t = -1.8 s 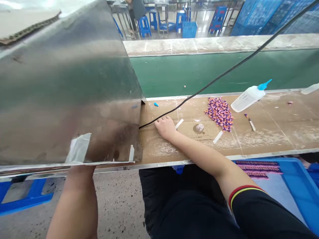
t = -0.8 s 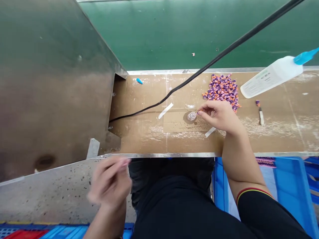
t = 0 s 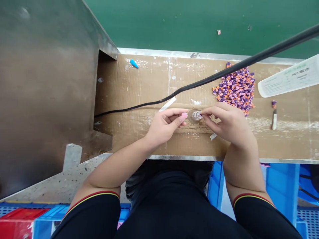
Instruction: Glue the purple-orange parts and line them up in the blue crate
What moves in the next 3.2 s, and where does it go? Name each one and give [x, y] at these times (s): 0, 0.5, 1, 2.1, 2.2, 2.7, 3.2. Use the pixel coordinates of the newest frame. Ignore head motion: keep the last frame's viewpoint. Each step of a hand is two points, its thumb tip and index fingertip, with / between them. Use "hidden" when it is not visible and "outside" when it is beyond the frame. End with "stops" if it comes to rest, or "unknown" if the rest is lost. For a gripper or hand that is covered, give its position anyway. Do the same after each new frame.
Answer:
small purple-orange part: [201, 116] [205, 110] [199, 118] [187, 114] [187, 115] [187, 116] [187, 117]
right hand: [204, 115]/[200, 116] [208, 112]/[205, 112] [202, 119]/[200, 119] [188, 116]/[186, 118] [188, 116]/[186, 118] [189, 117]/[186, 120] [190, 118]/[188, 122]

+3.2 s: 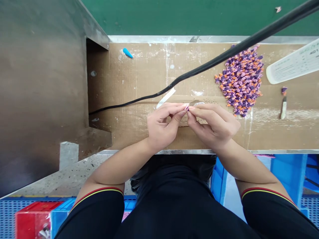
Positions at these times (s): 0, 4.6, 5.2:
small pink disc: hidden [149, 172] [181, 103]
left hand: [185, 112]/[191, 108] [145, 169]/[154, 178] [187, 103]/[186, 98]
right hand: [191, 110]/[188, 113] [216, 76]/[211, 69] [211, 103]/[205, 104]

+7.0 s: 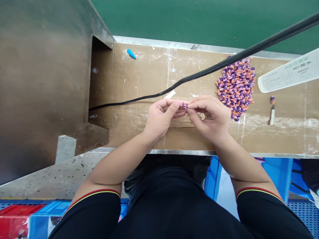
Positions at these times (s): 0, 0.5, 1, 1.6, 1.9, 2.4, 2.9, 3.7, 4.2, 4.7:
small purple-orange part: [185, 106] [187, 105] [203, 106] [186, 106] [186, 105] [185, 105] [186, 105] [220, 126] hidden hidden
small pink disc: [181, 104] [182, 101] [173, 96] [178, 101] [181, 102] [183, 104] [184, 105] [216, 125] hidden hidden
left hand: [186, 101]/[183, 105] [186, 101]/[182, 104] [177, 94]/[174, 99] [182, 101]/[180, 102] [184, 103]/[183, 104] [187, 106]/[186, 107] [188, 108]/[187, 106] [178, 102]/[181, 102] [189, 116]/[186, 112] [189, 117]/[188, 115]
right hand: [189, 108]/[186, 110] [190, 108]/[188, 111] [204, 111]/[202, 114] [190, 108]/[188, 111] [187, 107]/[186, 109] [187, 109]/[185, 111] [187, 110]/[184, 110] [221, 127]/[213, 125] [211, 133]/[205, 133] [213, 135]/[206, 134]

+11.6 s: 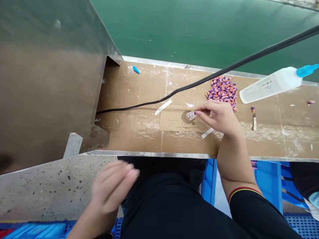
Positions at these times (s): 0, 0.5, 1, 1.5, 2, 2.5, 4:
small purple-orange part: [195, 113] [196, 113] [193, 114] [192, 115] [189, 114] [184, 114] [183, 110]
small pink disc: hidden [178, 110] [177, 108] [178, 108] [173, 105] [176, 106] [181, 109]
right hand: [197, 112]/[195, 114] [199, 112]/[197, 115] [196, 113]/[194, 116] [195, 114]/[193, 117] [181, 125]/[178, 129] [186, 115]/[182, 115] [184, 113]/[181, 113]

